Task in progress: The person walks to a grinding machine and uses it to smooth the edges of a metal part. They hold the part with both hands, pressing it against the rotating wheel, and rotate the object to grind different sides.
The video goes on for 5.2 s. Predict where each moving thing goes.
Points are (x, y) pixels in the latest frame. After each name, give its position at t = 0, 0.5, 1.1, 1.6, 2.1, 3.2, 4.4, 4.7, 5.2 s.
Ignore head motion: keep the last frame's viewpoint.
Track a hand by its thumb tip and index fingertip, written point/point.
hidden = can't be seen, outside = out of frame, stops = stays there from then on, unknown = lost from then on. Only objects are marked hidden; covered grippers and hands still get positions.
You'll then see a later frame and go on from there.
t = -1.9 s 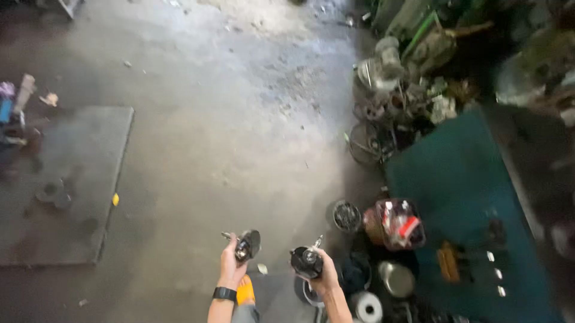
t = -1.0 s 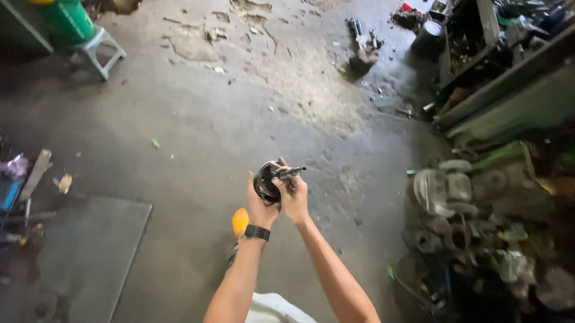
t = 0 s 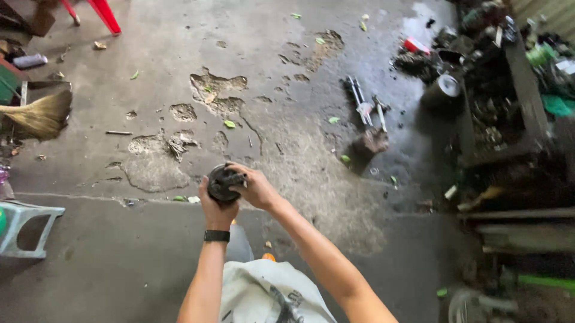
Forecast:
crankshaft half with long stepped shaft: (228, 181) (225, 16) outside outside outside outside outside outside outside
crankshaft half with short shaft: (219, 190) (216, 16) outside outside outside outside outside outside outside
left hand: (204, 178)/(222, 169) (209, 13)/(222, 13) outside outside outside outside outside outside outside
right hand: (232, 189)/(228, 170) (231, 19)/(230, 3) outside outside outside outside outside outside outside

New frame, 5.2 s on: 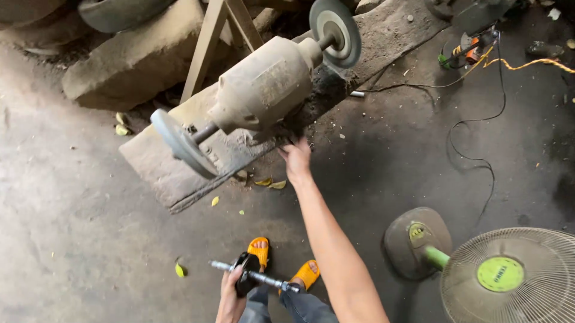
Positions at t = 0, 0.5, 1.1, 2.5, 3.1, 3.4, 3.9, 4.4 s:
crankshaft half with long stepped shaft: (254, 274) (266, 264) (351, 214) (370, 219) (356, 79) (357, 88) (363, 111) (358, 91)
crankshaft half with short shaft: (240, 273) (253, 262) (323, 199) (339, 186) stops
left hand: (238, 268)/(244, 256) (252, 255)/(260, 247) (322, 191)/(329, 192) (365, 230)/(366, 218) (344, 90)/(343, 90) (340, 96)/(344, 80) (346, 128)/(357, 104) (341, 99)/(344, 84)
right hand: (284, 147)/(294, 127) (331, 180)/(327, 167) (359, 212)/(350, 210) (398, 211)/(377, 215) (372, 67)/(357, 77) (371, 83)/(357, 91) (382, 111)/(362, 117) (375, 87)/(360, 95)

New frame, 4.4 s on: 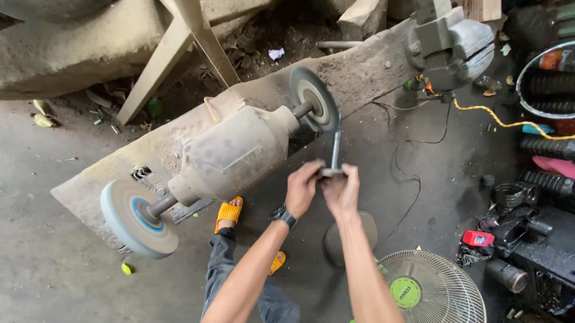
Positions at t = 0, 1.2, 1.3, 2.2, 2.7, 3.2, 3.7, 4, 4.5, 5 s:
crankshaft half with long stepped shaft: (332, 168) (330, 191) (330, 192) (336, 191) (338, 169) (337, 180) (339, 179) (336, 196) (339, 159) (337, 190)
left hand: (314, 174)/(319, 162) (310, 204)/(321, 189) (314, 211)/(330, 191) (325, 205)/(336, 190) (321, 177)/(325, 165) (322, 192)/(322, 173) (316, 187)/(326, 174) (323, 214)/(336, 197) (321, 166)/(322, 155) (327, 210)/(338, 191)
right hand: (347, 165)/(332, 168) (344, 190)/(329, 192) (343, 189)/(332, 195) (351, 189)/(336, 193) (352, 167)/(337, 168) (353, 176)/(338, 177) (354, 176)/(342, 177) (356, 194)/(338, 195) (355, 154)/(334, 157) (349, 189)/(339, 194)

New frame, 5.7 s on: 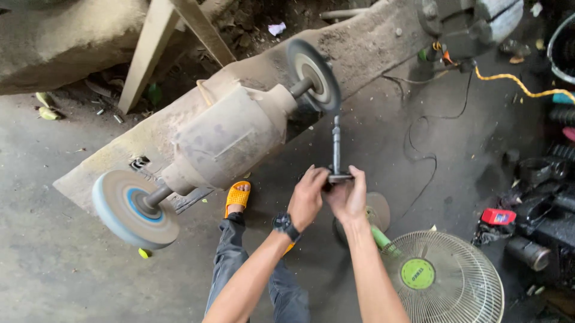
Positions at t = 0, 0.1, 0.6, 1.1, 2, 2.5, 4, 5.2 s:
crankshaft half with long stepped shaft: (338, 172) (334, 176) (339, 136) (344, 200) (351, 105) (354, 95) (352, 88) (324, 151)
left hand: (318, 185)/(327, 169) (326, 198)/(337, 178) (323, 140)/(320, 132) (325, 210)/(323, 204) (325, 123)/(323, 120) (332, 113)/(326, 113) (330, 108)/(324, 107) (315, 146)/(314, 141)
right hand: (353, 168)/(338, 173) (355, 178)/(337, 184) (354, 122)/(343, 125) (346, 208)/(345, 193) (354, 112)/(359, 108) (352, 116)/(356, 108) (354, 103)/(357, 88) (322, 151)/(319, 158)

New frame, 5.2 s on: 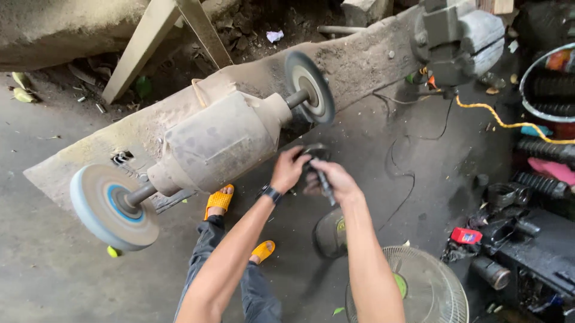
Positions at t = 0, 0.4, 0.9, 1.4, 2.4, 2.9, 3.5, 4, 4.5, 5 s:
crankshaft half with long stepped shaft: (316, 161) (313, 134) (322, 136) (334, 139) (318, 142) (313, 133) (314, 136) (346, 136) (336, 137) (339, 138)
left hand: (308, 156)/(307, 151) (300, 138)/(301, 139) (311, 137)/(312, 139) (322, 138)/(321, 138) (308, 151)/(302, 140) (301, 146)/(305, 146) (296, 143)/(306, 142) (324, 136)/(333, 137) (315, 142)/(320, 147) (320, 148)/(328, 147)
right hand: (315, 161)/(311, 168) (305, 138)/(312, 142) (319, 136)/(320, 138) (333, 140)/(339, 145) (309, 153)/(307, 158) (302, 144)/(299, 150) (308, 143)/(308, 136) (334, 138)/(336, 132) (324, 142)/(326, 137) (334, 148)/(333, 142)

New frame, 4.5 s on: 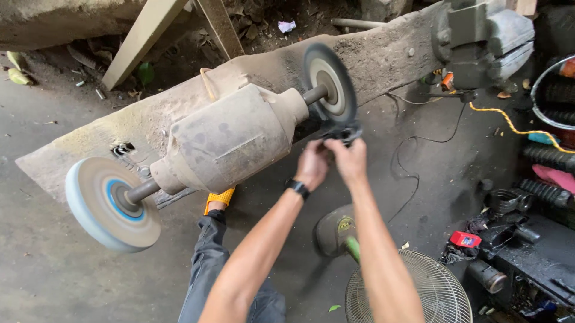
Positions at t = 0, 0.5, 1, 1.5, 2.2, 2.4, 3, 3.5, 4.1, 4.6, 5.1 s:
crankshaft half with long stepped shaft: (342, 135) (346, 137) (335, 151) (337, 127) (348, 156) (340, 145) (343, 145) (336, 138) (345, 128) (333, 127) (326, 135)
left hand: (319, 139)/(325, 146) (325, 147)/(334, 146) (308, 150)/(317, 152) (318, 126)/(322, 127) (341, 167)/(342, 156) (328, 148)/(327, 139) (335, 149)/(332, 134) (338, 157)/(333, 140) (346, 141)/(343, 126) (337, 136)/(330, 124) (327, 152)/(324, 137)
right hand: (330, 140)/(332, 136) (340, 148)/(340, 142) (340, 161)/(338, 155) (326, 129)/(328, 124) (359, 170)/(349, 154) (361, 143)/(345, 134) (365, 147)/(346, 135) (340, 142)/(339, 130) (360, 125)/(352, 118) (356, 120)/(339, 113) (350, 133)/(333, 128)

